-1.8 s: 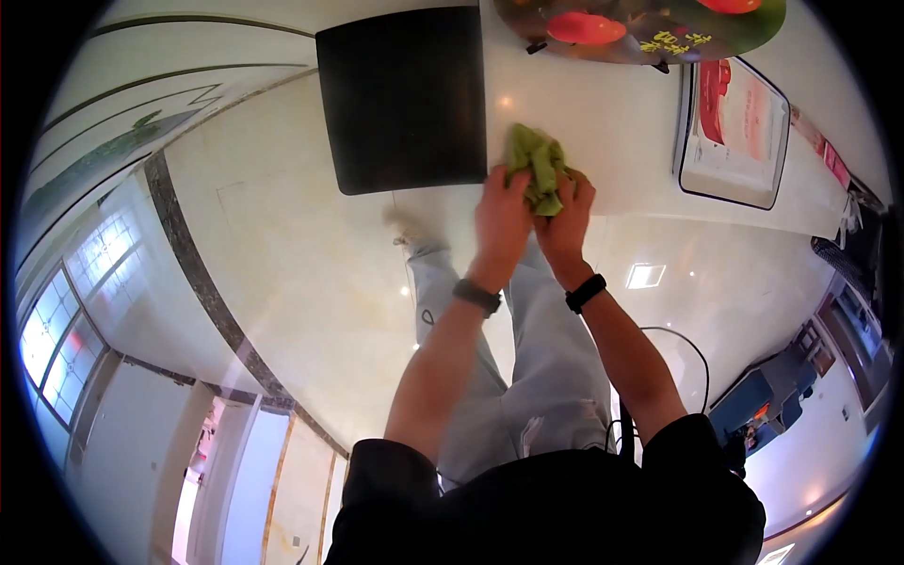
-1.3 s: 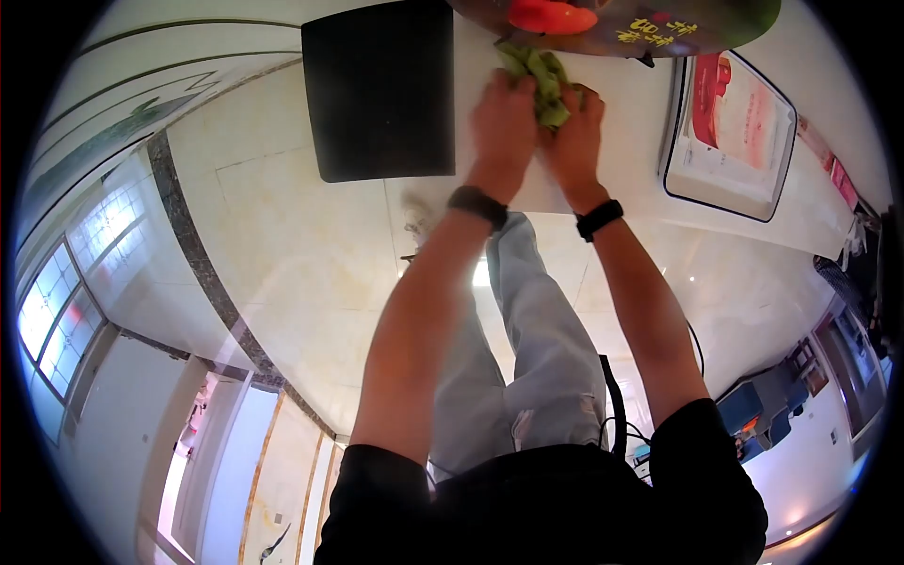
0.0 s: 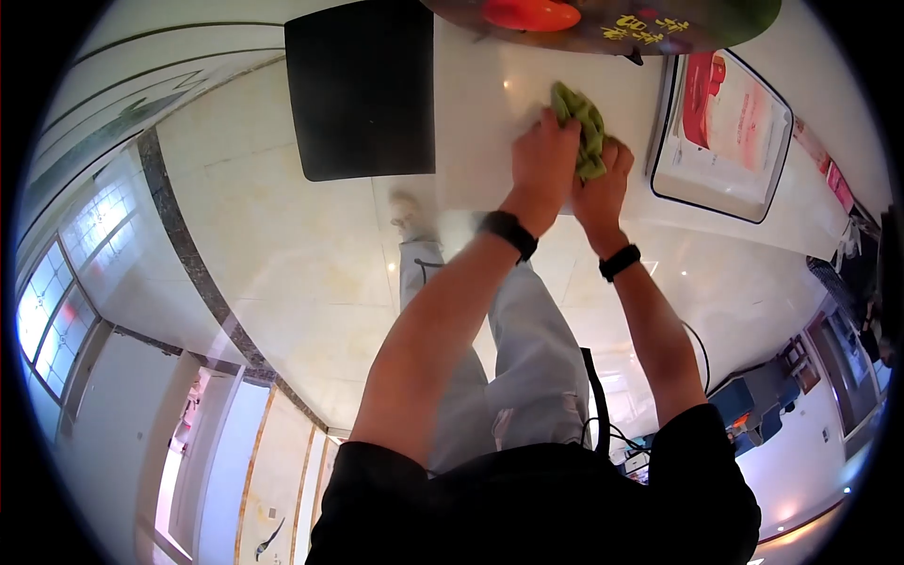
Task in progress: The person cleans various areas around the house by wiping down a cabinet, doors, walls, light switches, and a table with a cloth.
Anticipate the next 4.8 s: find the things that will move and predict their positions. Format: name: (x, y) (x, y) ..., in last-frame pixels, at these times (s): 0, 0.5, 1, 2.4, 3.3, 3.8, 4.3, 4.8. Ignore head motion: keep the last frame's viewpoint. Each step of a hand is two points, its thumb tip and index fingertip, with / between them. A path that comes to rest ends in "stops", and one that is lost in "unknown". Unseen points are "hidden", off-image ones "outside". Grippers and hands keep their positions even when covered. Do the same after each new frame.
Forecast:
green cloth: (583, 127) (576, 171) (578, 144) (503, 287) hidden hidden hidden hidden
left hand: (561, 142)/(563, 134) (560, 190)/(562, 181) (559, 165)/(563, 150) (491, 281)/(485, 272) unknown
right hand: (571, 161)/(594, 138) (573, 196)/(590, 179) (568, 177)/(590, 159) (521, 315)/(519, 289) unknown

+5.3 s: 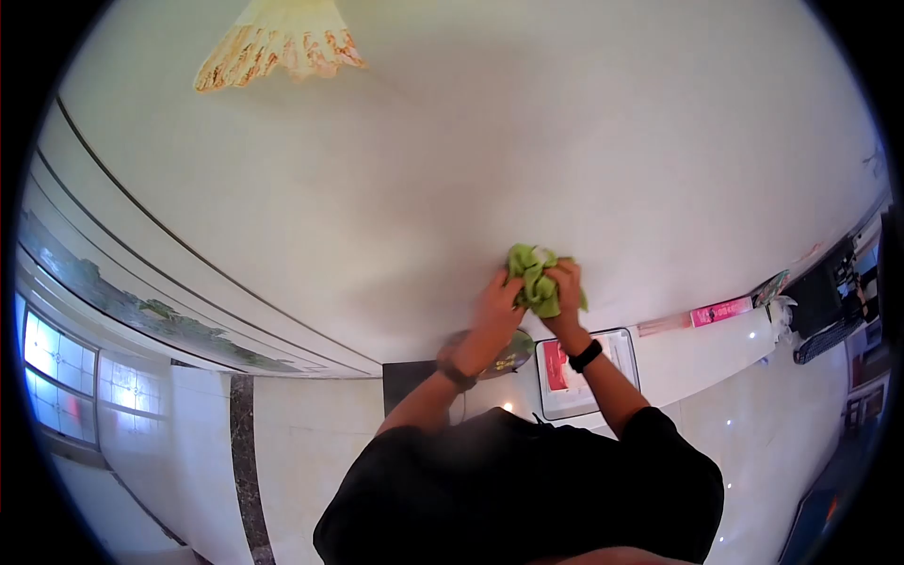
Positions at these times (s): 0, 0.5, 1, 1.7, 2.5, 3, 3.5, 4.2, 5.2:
green cloth: (535, 277) (540, 246) (506, 282) (339, 275) (401, 454) (354, 538) outside hidden hidden
left hand: (521, 300)/(521, 279) (522, 275)/(523, 247) (498, 301)/(494, 281) (341, 299)/(326, 276) (396, 464)/(390, 453) (361, 554)/(349, 543) outside unknown
right hand: (528, 292)/(545, 269) (541, 261)/(554, 234) (511, 295)/(516, 272) (351, 283)/(332, 267) (415, 458)/(401, 446) (367, 537)/(348, 527) outside unknown

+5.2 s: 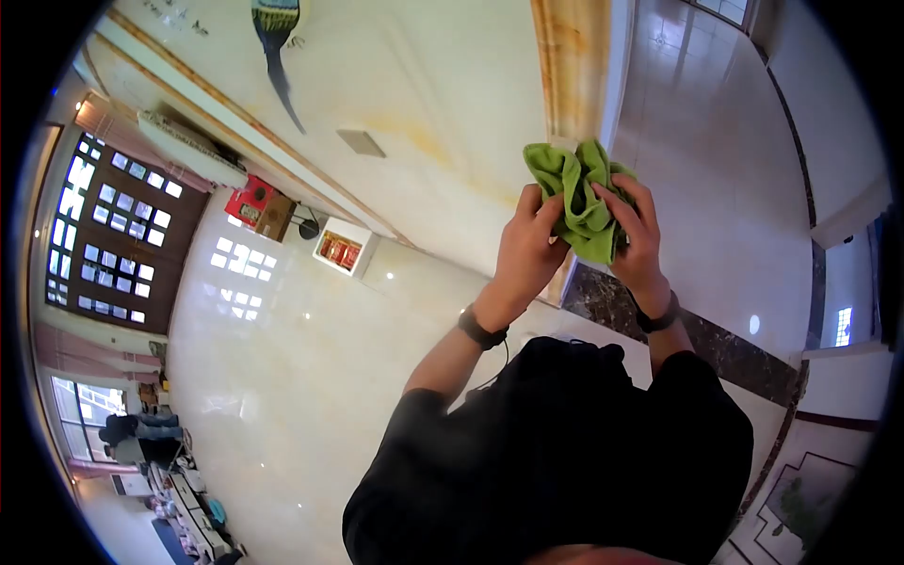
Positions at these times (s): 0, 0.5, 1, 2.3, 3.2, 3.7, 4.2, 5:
green cloth: (581, 196) (562, 205) (565, 180) (466, 171) (412, 164) (499, 182) (445, 176) (498, 190)
left hand: (566, 234)/(569, 194) (544, 221)/(548, 197) (531, 185)/(536, 165) (436, 172)/(439, 150) (407, 172)/(409, 156) (473, 184)/(480, 167) (441, 186)/(441, 167) (484, 197)/(487, 178)
right hand: (591, 224)/(597, 187) (557, 218)/(569, 196) (565, 184)/(584, 181) (480, 176)/(488, 168) (418, 165)/(409, 157) (501, 181)/(515, 174) (445, 182)/(446, 163) (498, 197)/(507, 184)

